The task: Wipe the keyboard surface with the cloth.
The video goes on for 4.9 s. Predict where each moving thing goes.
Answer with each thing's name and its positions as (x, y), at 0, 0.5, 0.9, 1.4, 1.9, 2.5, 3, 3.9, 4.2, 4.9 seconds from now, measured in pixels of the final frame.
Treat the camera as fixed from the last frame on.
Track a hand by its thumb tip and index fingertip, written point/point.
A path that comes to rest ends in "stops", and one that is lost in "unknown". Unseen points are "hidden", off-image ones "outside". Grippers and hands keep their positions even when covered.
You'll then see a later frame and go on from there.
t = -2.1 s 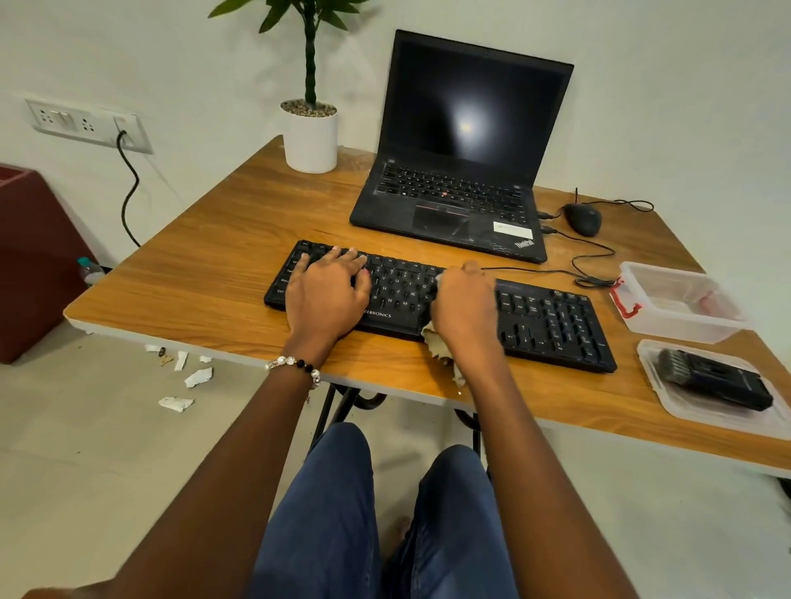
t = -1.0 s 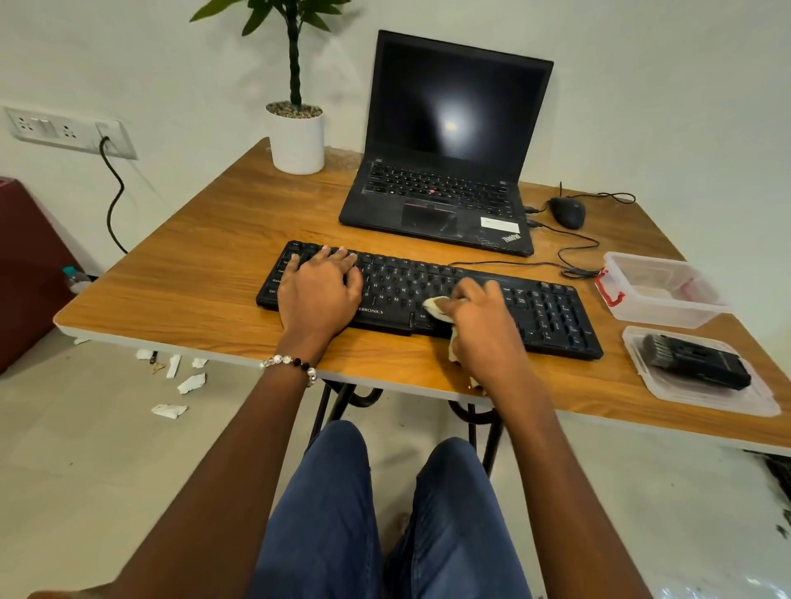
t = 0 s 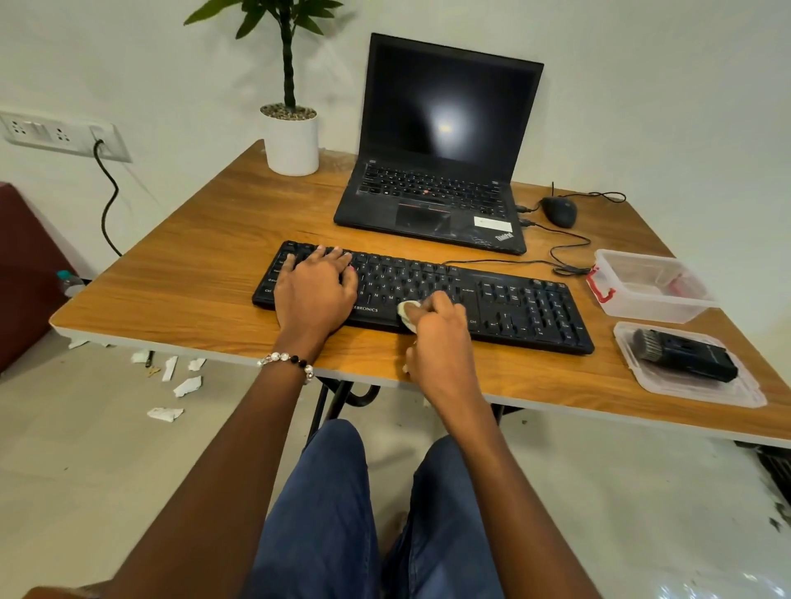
beige cleaning cloth: (407, 316) (396, 363) (444, 363) (508, 313) (446, 279) (471, 300) (475, 306) (441, 308) (459, 300) (469, 367)
left hand: (347, 266)/(343, 253) (346, 265)/(344, 251) (348, 263)/(345, 251) (443, 337)/(433, 248) (439, 341)/(423, 237) stops
right hand: (413, 332)/(407, 301) (404, 322)/(390, 286) (441, 326)/(414, 308) (508, 271)/(505, 268) (463, 280)/(436, 260) (476, 279)/(462, 256) (481, 287)/(466, 265) (447, 318)/(428, 285) (468, 314)/(462, 289) (458, 333)/(444, 306)

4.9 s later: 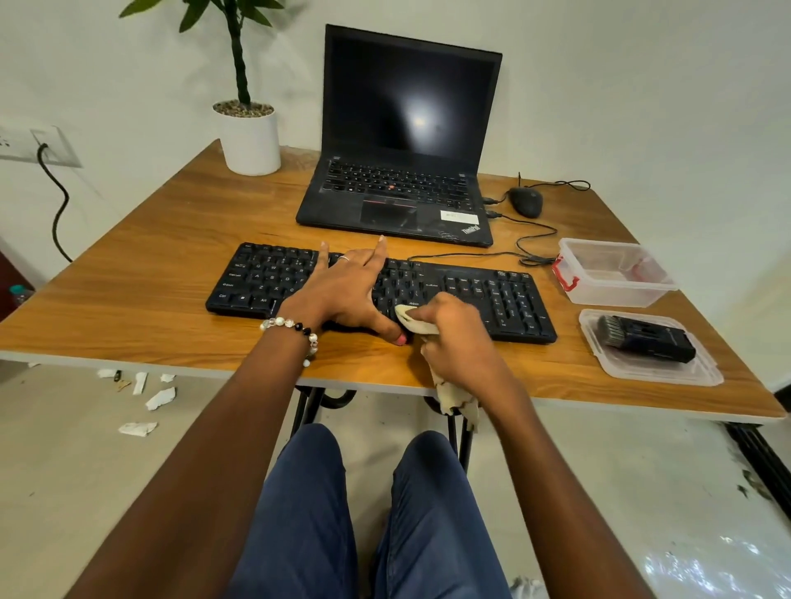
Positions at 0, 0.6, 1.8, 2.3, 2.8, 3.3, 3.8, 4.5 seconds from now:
beige cleaning cloth: (436, 364) (445, 267) (499, 301) (493, 300) (481, 294) (501, 314) (470, 312) (506, 318)
left hand: (407, 338)/(385, 236) (415, 336)/(403, 239) (416, 336)/(400, 240) (415, 337)/(399, 241) (415, 336)/(398, 241) (416, 337)/(398, 241) (430, 339)/(413, 244) (431, 340)/(414, 245)
right hand: (423, 331)/(409, 304) (452, 268)/(450, 257) (497, 275)/(488, 261) (487, 272)/(480, 255) (472, 264)/(448, 259) (497, 276)/(487, 267) (466, 286)/(451, 266) (497, 284)/(477, 274)

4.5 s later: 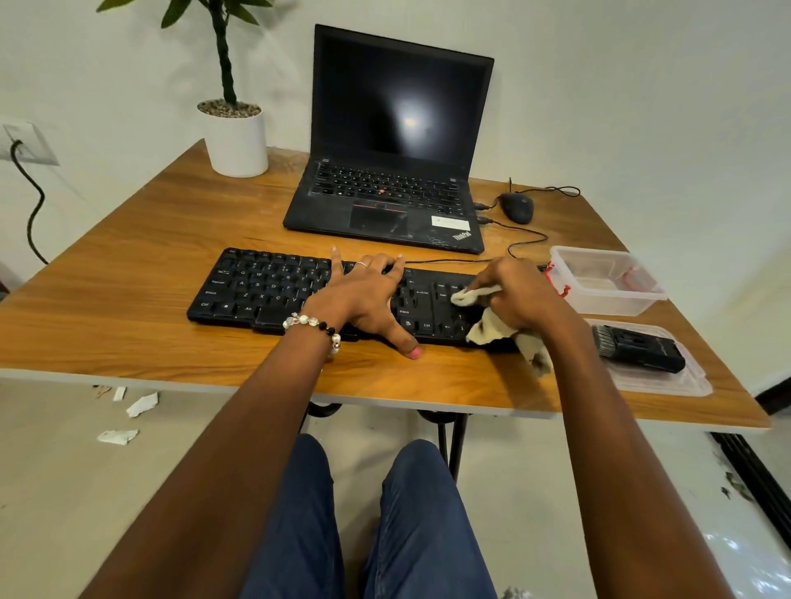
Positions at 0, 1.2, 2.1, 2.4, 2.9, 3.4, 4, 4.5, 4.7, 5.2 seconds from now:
beige cleaning cloth: (497, 327) (483, 338) (478, 359) (458, 350) (493, 348) (492, 366) (469, 353) (477, 355) (500, 369) (472, 350)
right hand: (488, 294)/(468, 283) (466, 307)/(439, 300) (465, 312)/(438, 301) (451, 301)/(434, 280) (475, 309)/(448, 299) (484, 320)/(482, 306) (462, 309)/(438, 296) (476, 320)/(467, 299) (489, 319)/(475, 313) (472, 316)/(455, 290)

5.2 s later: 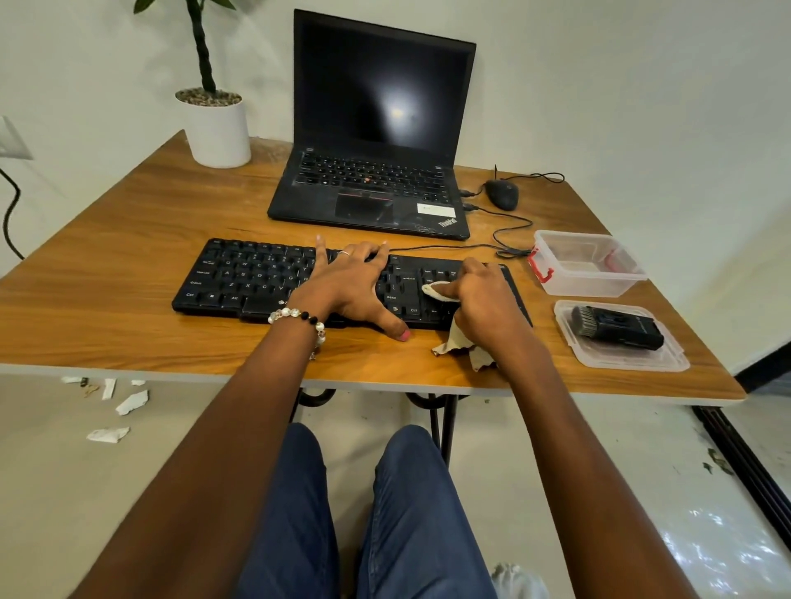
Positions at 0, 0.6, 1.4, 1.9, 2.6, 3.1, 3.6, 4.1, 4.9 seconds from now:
beige cleaning cloth: (459, 333) (487, 305) (475, 340) (478, 343) (466, 357) (466, 346) (451, 346) (528, 336) (498, 297)
left hand: (410, 331)/(388, 240) (420, 329)/(400, 242) (438, 330)/(409, 240) (436, 332)/(408, 240) (435, 334)/(407, 241) (436, 332)/(407, 241) (435, 332)/(408, 240) (438, 332)/(412, 240) (461, 331)/(436, 244)
right hand: (458, 301)/(441, 275) (480, 257)/(469, 235) (474, 303)/(470, 293) (476, 300)/(466, 291) (457, 329)/(426, 316) (464, 316)/(445, 284) (448, 318)/(442, 284) (519, 295)/(500, 275) (498, 270)/(488, 248)

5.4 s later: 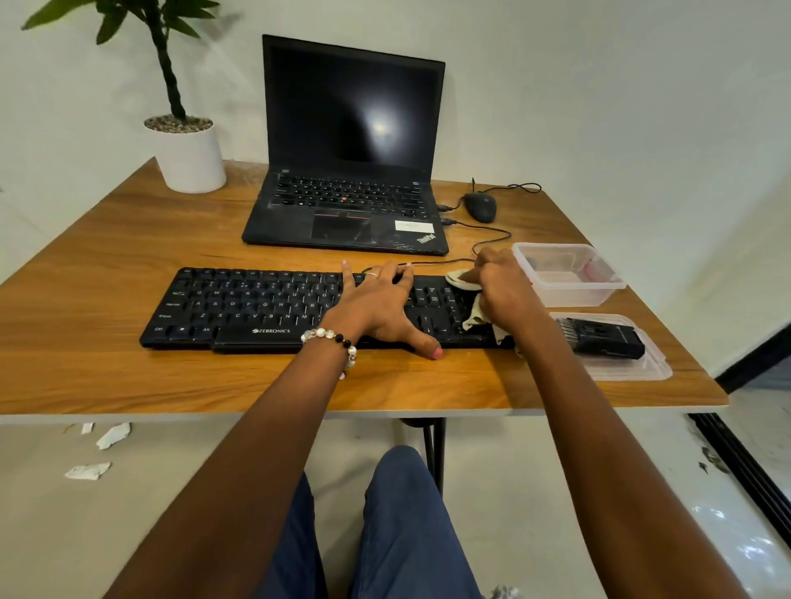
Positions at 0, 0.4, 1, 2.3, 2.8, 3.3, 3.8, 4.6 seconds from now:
beige cleaning cloth: (477, 310) (486, 319) (488, 318) (498, 342) (475, 336) (469, 334) (473, 339) (486, 365)
right hand: (479, 286)/(468, 264) (483, 281)/(471, 270) (481, 280)/(471, 269) (479, 313)/(450, 304) (465, 300)/(444, 277) (464, 299)/(456, 277) (467, 308)/(465, 283) (480, 324)/(461, 296)

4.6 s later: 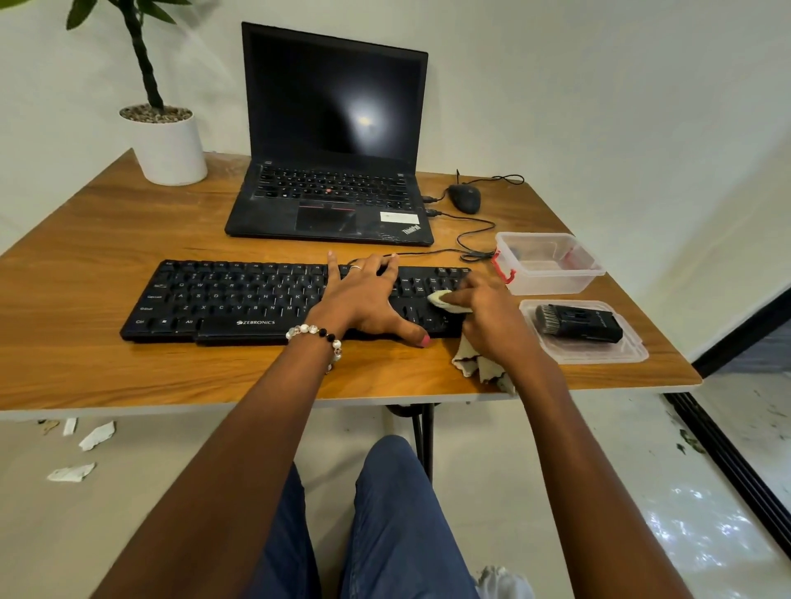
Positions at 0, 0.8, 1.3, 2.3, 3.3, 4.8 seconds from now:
beige cleaning cloth: (471, 352) (461, 344) (481, 326) (470, 325) (451, 306) (420, 261)
left hand: (430, 337)/(399, 252) (429, 337)/(397, 253) (429, 337)/(399, 253) (430, 338)/(398, 253) (451, 269)/(456, 248) (395, 214)/(397, 201)
right hand: (465, 312)/(447, 285) (473, 319)/(476, 302) (483, 282)/(479, 264) (471, 297)/(460, 274) (462, 258)/(449, 256) (462, 268)/(449, 279)

